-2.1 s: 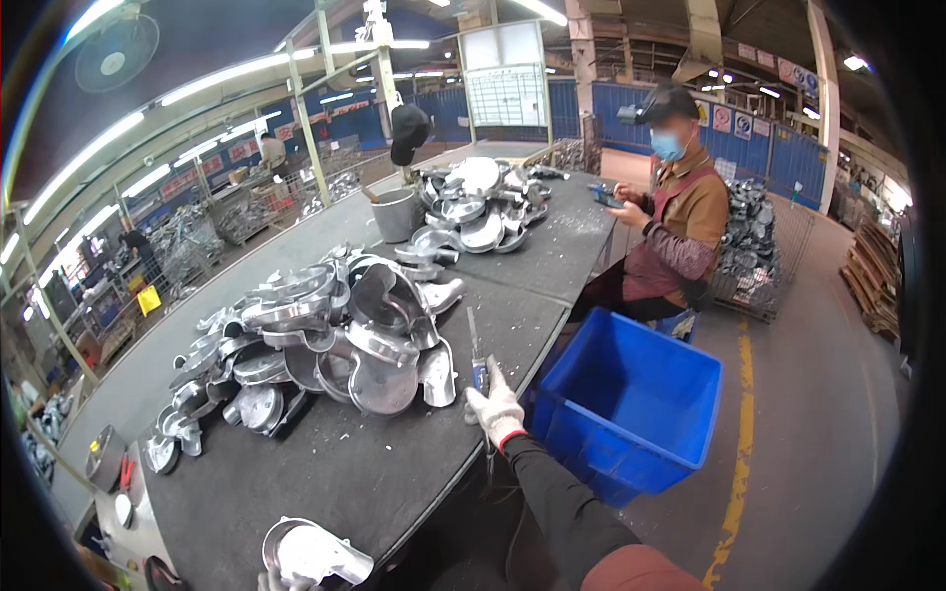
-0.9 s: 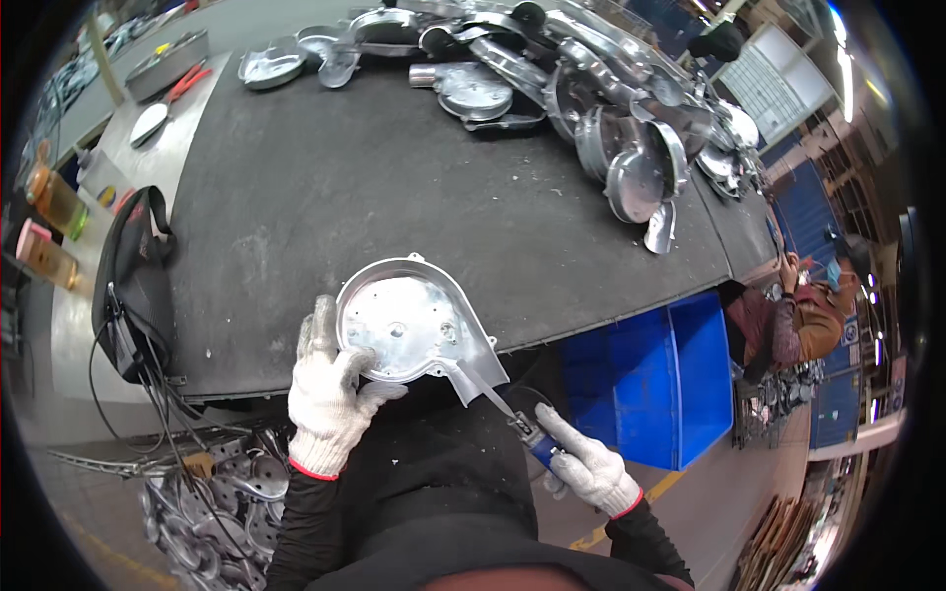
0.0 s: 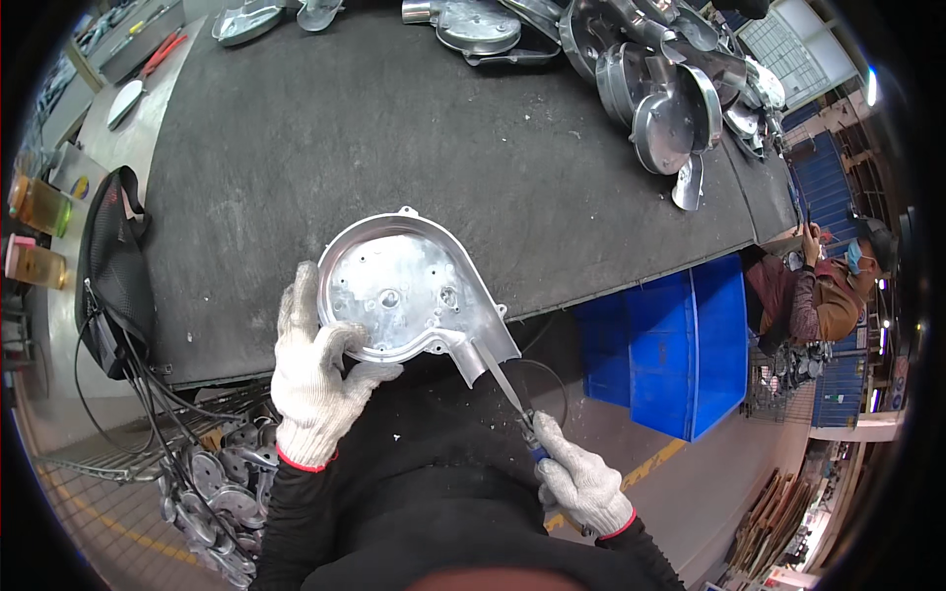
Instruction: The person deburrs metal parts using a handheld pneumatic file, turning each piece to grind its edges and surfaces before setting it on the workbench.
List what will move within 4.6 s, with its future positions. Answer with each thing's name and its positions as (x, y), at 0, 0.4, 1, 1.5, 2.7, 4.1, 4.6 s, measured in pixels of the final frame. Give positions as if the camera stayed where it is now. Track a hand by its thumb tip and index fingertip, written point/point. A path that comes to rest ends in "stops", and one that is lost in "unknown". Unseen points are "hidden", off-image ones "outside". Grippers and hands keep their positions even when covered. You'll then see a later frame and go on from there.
silver cast metal housing with spout: (405, 293) (399, 287) (386, 281) (375, 271) stops
blue pneumatic file: (532, 436) (527, 435) (585, 307) (566, 301) stops
left hand: (387, 360)/(353, 336) (389, 361)/(348, 336) (359, 334)/(307, 261) (348, 325)/(297, 251) (358, 330)/(321, 285) (350, 320)/(293, 254) (358, 322)/(301, 256)
right hand: (546, 469)/(536, 423) (544, 461)/(533, 414) (567, 348)/(601, 292) (551, 335)/(582, 278) stops

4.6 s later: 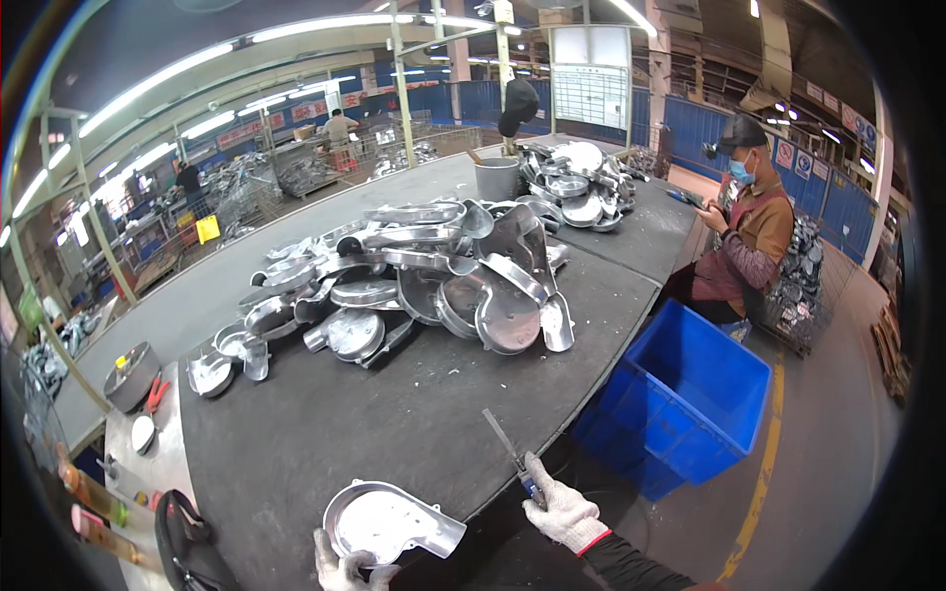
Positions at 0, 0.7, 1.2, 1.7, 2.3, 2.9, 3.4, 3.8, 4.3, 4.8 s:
silver cast metal housing with spout: (380, 525) (386, 523) (385, 531) (404, 529) stops
blue pneumatic file: (525, 477) (534, 479) (529, 481) (531, 548) (516, 539) (506, 550) (504, 547) (490, 542) stops
left hand: (390, 564)/(327, 535) (404, 568)/(373, 564) (413, 573)/(375, 566) (410, 580)/(377, 563) (414, 581)/(380, 561) (421, 578)/(383, 564) (422, 577)/(383, 565) (413, 581)/(381, 567) stops
right hand: (524, 507)/(530, 457) (532, 506)/(537, 455) (535, 505)/(541, 454) (552, 561)/(530, 528) (541, 547)/(510, 520) (528, 563)/(505, 530) (521, 561)/(513, 529) (509, 555)/(492, 521) (508, 564)/(488, 528) (507, 562)/(500, 532)

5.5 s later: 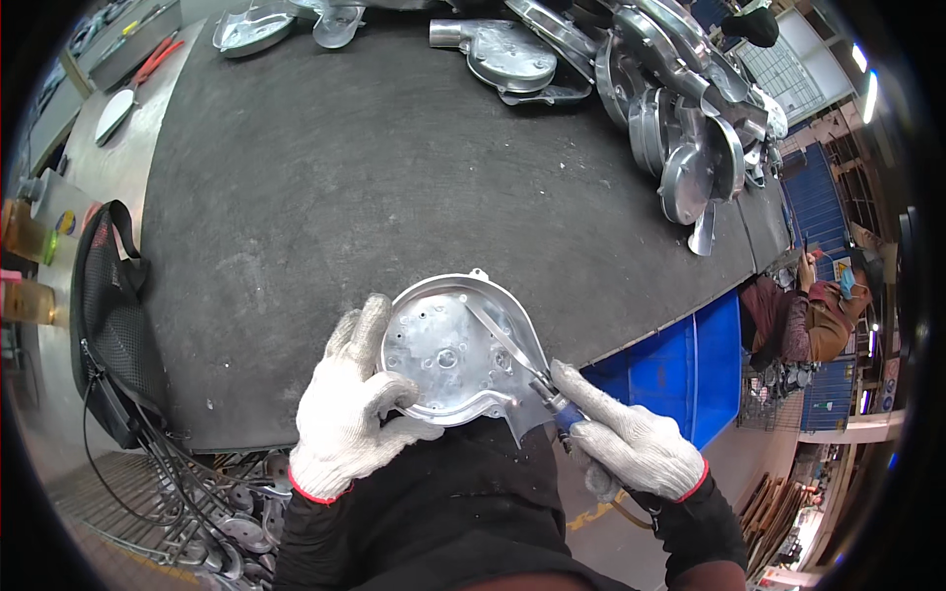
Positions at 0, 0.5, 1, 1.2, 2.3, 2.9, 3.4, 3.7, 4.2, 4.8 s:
silver cast metal housing with spout: (460, 352) (452, 353) (455, 339) (455, 340) (450, 337) (447, 337) (450, 339) (450, 338) (451, 339) (520, 364)
blue pneumatic file: (554, 400) (546, 402) (515, 384) (525, 383) (526, 406) (505, 400) (535, 421) (528, 414) (525, 412) (579, 443)
left hand: (434, 430)/(402, 390) (424, 428)/(396, 384) (427, 415)/(378, 300) (435, 417)/(378, 300) (431, 415)/(377, 300) (436, 415)/(372, 291) (433, 412)/(375, 292) (439, 415)/(378, 294) (434, 415)/(377, 297) (490, 333)/(519, 297)
right hand: (574, 430)/(565, 369) (570, 435)/(558, 373) (549, 416)/(527, 356) (551, 414)/(533, 353) (566, 441)/(537, 378) (543, 432)/(507, 363) (574, 442)/(532, 387) (572, 439)/(530, 386) (573, 442)/(527, 388) (590, 486)/(588, 419)

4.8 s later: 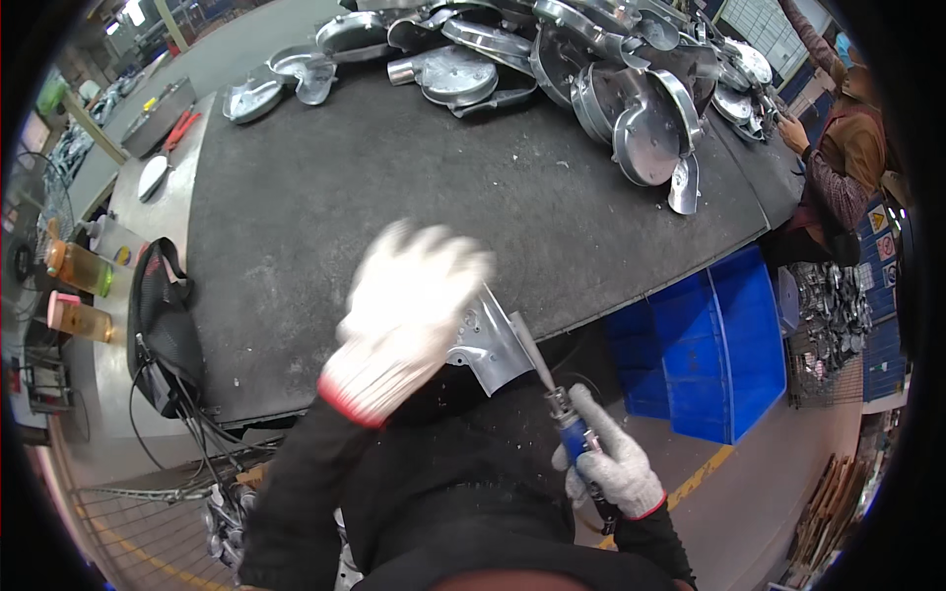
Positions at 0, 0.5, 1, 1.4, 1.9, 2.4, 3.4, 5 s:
silver cast metal housing with spout: (480, 337) (397, 280) (364, 301) (376, 300) (347, 315) (330, 323) (316, 334) (367, 281)
blue pneumatic file: (566, 420) (501, 426) (456, 389) (475, 362) (460, 417) (430, 357) (430, 360) (551, 426)
left hand: (452, 313)/(465, 275) (372, 292)/(353, 247) (330, 315)/(311, 283) (337, 311)/(325, 279) (324, 332)/(303, 294) (301, 352)/(280, 323) (309, 359)/(279, 330) (340, 311)/(306, 284)
right hand: (578, 463)/(577, 396) (514, 471)/(507, 396) (476, 424)/(464, 360) (495, 401)/(440, 353) (487, 410)/(445, 378) (485, 421)/(454, 359) (497, 427)/(457, 360) (571, 472)/(557, 395)

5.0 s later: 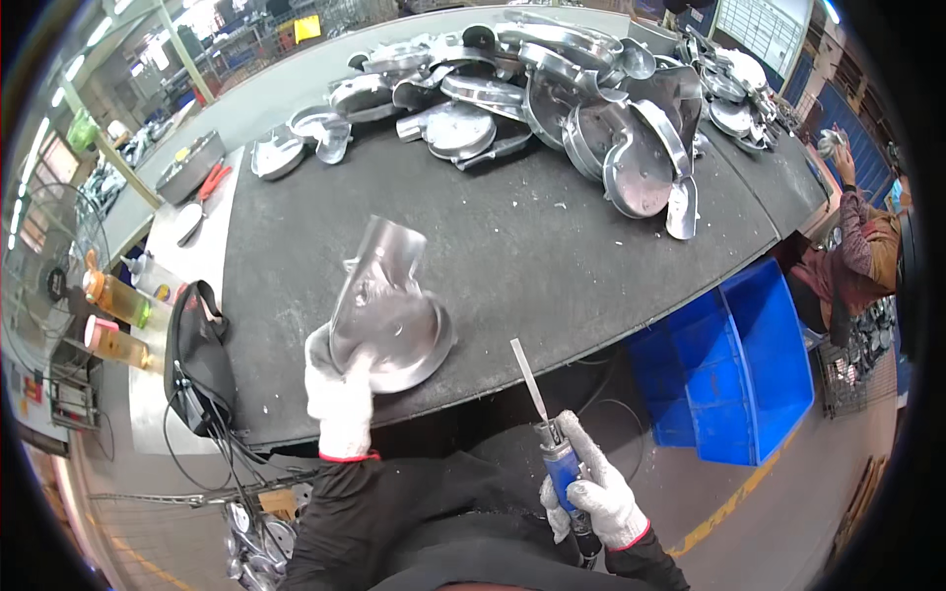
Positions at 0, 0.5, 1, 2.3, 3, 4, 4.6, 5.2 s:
silver cast metal housing with spout: (387, 318) (356, 364) (371, 367) (391, 351) (378, 367) (378, 364) (392, 355) (362, 367)
blue pneumatic file: (556, 451) (514, 447) (472, 412) (510, 367) (478, 424) (482, 424) (520, 390) (489, 433)
left hand: (363, 344)/(333, 320) (310, 352)/(304, 294) (326, 360)/(335, 299) (322, 304)/(355, 251) (317, 344)/(345, 282) (317, 343)/(344, 280) (331, 334)/(358, 276) (316, 359)/(311, 317)
right hand: (572, 494)/(565, 422) (521, 490)/(519, 409) (485, 442)/(476, 386) (541, 405)/(475, 363) (496, 448)/(473, 383) (509, 458)/(489, 394) (535, 440)/(497, 378) (511, 472)/(500, 395)

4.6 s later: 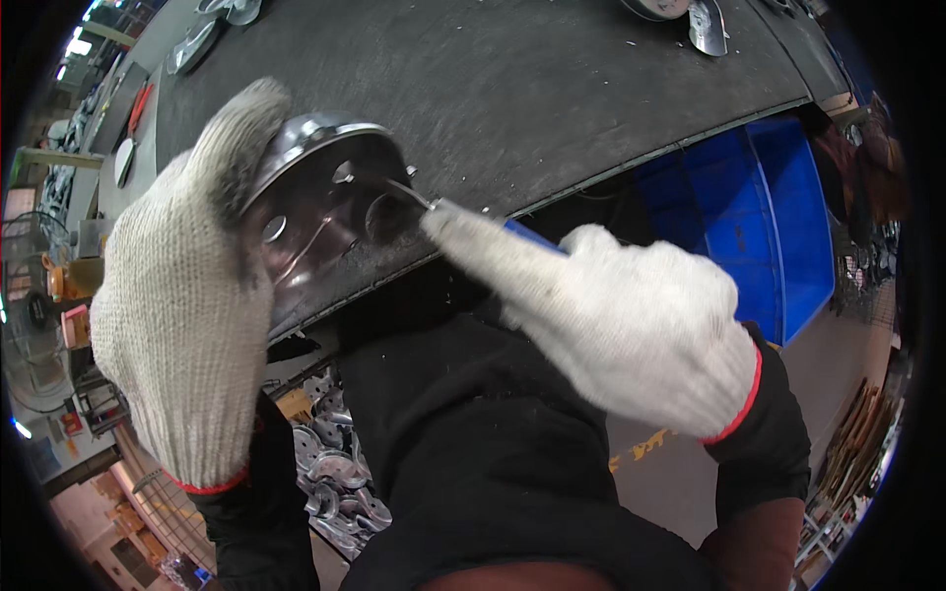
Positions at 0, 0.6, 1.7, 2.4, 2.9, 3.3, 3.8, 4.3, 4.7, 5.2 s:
silver cast metal housing with spout: (316, 210) (286, 238) (321, 229) (371, 199) (369, 197) (357, 263) (342, 360) (354, 363) stops
blue pneumatic file: (514, 232) (476, 302) (526, 249) (535, 249) (543, 258) (604, 250) (517, 283) (526, 305) (530, 325) (525, 317)
left hand: (229, 206)/(243, 115) (228, 247)/(206, 195) (303, 270)/(301, 246) (284, 262)/(285, 247) (324, 224)/(326, 214) (297, 307)/(291, 279) (309, 415)/(298, 399) (327, 402)/(298, 394) (315, 405)/(294, 394) (301, 413)/(294, 394)
right hand: (546, 308)/(475, 215) (515, 359)/(486, 242) (526, 295)/(537, 218) (531, 293)/(547, 217) (538, 300)/(556, 225) (586, 300)/(615, 229) (550, 324)/(528, 241) (541, 342)/(514, 262) (557, 345)/(519, 292) (553, 339)/(516, 286)

